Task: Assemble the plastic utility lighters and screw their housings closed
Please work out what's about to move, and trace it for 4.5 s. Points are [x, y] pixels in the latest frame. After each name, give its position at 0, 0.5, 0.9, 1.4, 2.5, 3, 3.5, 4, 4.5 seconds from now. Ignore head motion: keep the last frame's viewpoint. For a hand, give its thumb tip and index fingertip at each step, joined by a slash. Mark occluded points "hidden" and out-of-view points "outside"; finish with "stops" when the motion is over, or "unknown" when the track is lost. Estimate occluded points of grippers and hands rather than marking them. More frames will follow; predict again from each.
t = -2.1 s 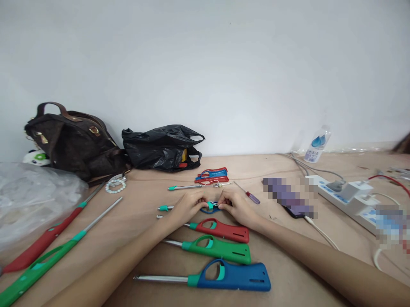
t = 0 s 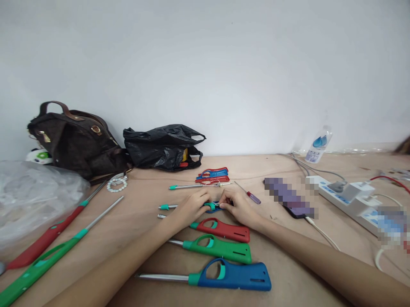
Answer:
right hand: [221, 204]/[222, 207] [222, 204]/[223, 207] [223, 205]/[222, 207] [222, 205]/[222, 207] [222, 205]/[222, 208] [222, 206]/[221, 205] [224, 205]/[222, 202] [226, 207]/[220, 206] [225, 207]/[213, 207]

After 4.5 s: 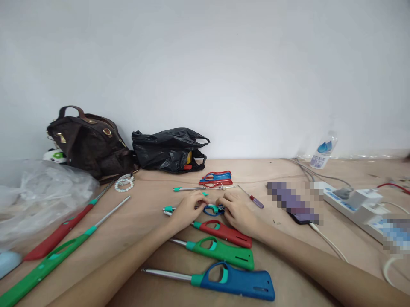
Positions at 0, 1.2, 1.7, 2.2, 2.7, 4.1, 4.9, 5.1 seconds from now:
blue housing cover: [218, 177] [218, 177] [218, 177] [216, 177] [214, 170] [219, 207] stops
left hand: [205, 203]/[211, 205] [201, 199]/[206, 203] [193, 195]/[198, 197] [187, 193]/[192, 195] [188, 193]/[193, 196] [199, 206]/[203, 205] stops
right hand: [228, 209]/[216, 208] [227, 203]/[219, 204] [230, 181]/[224, 181] [225, 176]/[221, 173] [228, 171]/[224, 169] [227, 209]/[226, 205] stops

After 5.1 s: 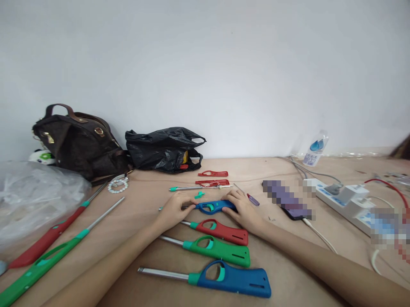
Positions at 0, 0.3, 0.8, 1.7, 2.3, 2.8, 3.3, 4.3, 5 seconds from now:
blue utility lighter: [209, 209] [209, 209] [209, 209] [212, 203] [220, 194] [225, 189] [225, 192] [216, 200] [213, 205]
blue housing cover: [216, 206] [216, 206] [216, 206] [217, 203] [223, 194] [227, 189] [227, 191] [218, 200] [214, 205]
left hand: [195, 205]/[199, 206] [196, 205]/[198, 209] [196, 209]/[196, 213] [200, 200]/[202, 207] [191, 177]/[195, 175] [198, 197]/[202, 196] [197, 200]/[195, 200] [215, 201]/[213, 200] [214, 207]/[218, 209]
right hand: [223, 208]/[222, 204] [222, 209]/[222, 206] [223, 212]/[223, 204] [226, 210]/[224, 209] [220, 198]/[224, 196] [224, 192]/[228, 193] [223, 194]/[226, 195] [217, 205]/[221, 201] [223, 204]/[222, 211]

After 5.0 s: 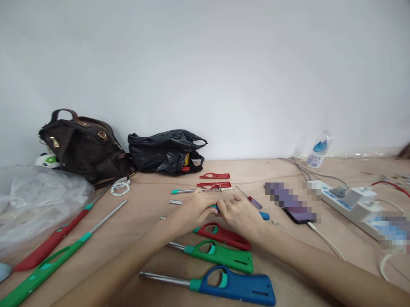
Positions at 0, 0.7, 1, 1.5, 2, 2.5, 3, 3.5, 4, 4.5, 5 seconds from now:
blue housing cover: [217, 208] [219, 207] [223, 212] stops
left hand: [216, 210]/[220, 212] [213, 211]/[221, 205] [217, 218]/[221, 217] stops
right hand: [225, 207]/[224, 214] [226, 211]/[228, 208] [239, 199]/[238, 202] [277, 220]/[277, 224] [261, 214]/[261, 216] [237, 209]/[236, 207] [230, 209]/[229, 210] [229, 211]/[231, 211] [229, 212]/[230, 211] [229, 211]/[231, 211] [229, 214]/[233, 206]

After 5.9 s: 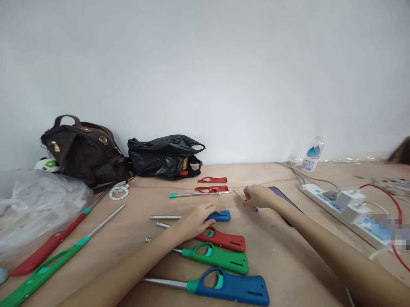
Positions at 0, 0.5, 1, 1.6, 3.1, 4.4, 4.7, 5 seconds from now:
small red and purple screwdriver: [249, 203] [241, 190] [234, 185] [231, 187] [230, 191] stops
left hand: [213, 222]/[220, 216] [213, 221]/[227, 212] [213, 222]/[224, 215] stops
right hand: [244, 205]/[250, 202] [243, 191]/[246, 192] [231, 181]/[232, 182] [228, 186]/[229, 188] [229, 184]/[229, 187] [227, 193]/[230, 190] [229, 193]/[229, 190] [224, 192]/[234, 192]

